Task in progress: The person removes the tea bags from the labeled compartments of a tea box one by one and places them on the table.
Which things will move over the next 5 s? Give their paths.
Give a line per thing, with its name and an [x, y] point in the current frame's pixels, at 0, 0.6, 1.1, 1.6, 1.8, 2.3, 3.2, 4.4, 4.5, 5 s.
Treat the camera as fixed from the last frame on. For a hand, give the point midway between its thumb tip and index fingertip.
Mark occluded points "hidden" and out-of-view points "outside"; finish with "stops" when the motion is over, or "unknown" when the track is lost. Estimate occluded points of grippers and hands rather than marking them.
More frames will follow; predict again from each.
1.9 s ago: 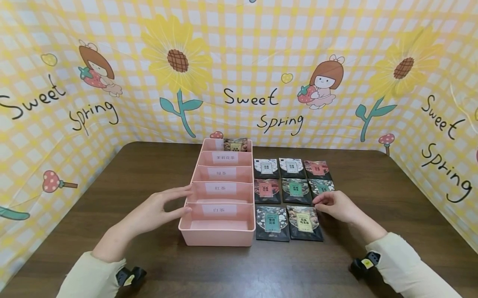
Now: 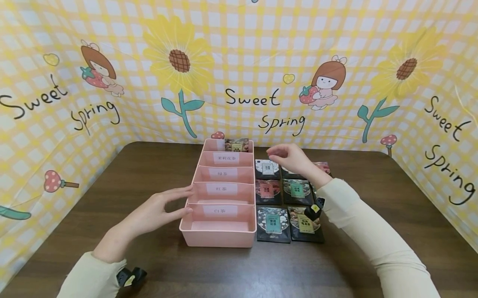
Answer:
dark tea bag with yellow label: [238, 147] [238, 147] [238, 147] [238, 147] [237, 147] [237, 147] [238, 146] [247, 137] [248, 137] [253, 144]
right hand: [260, 155] [250, 144] [243, 139] [241, 140] [240, 141] [239, 141] [241, 139] [254, 128] [254, 129] [258, 133]

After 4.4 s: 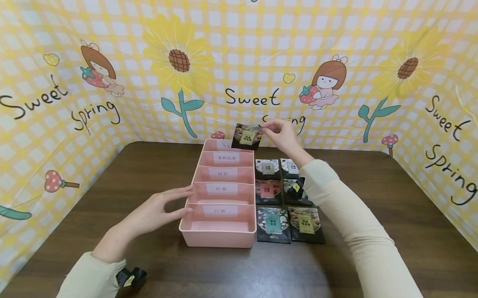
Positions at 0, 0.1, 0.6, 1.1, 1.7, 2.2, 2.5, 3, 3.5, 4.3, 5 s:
dark tea bag with yellow label: [247, 137] [247, 137] [252, 144] [261, 151] [272, 162] [281, 166] [287, 168] [295, 173] [311, 183] [331, 205] [342, 221]
right hand: [254, 128] [254, 129] [258, 133] [267, 140] [279, 150] [288, 154] [294, 157] [302, 163] [321, 171] [339, 190] [343, 202]

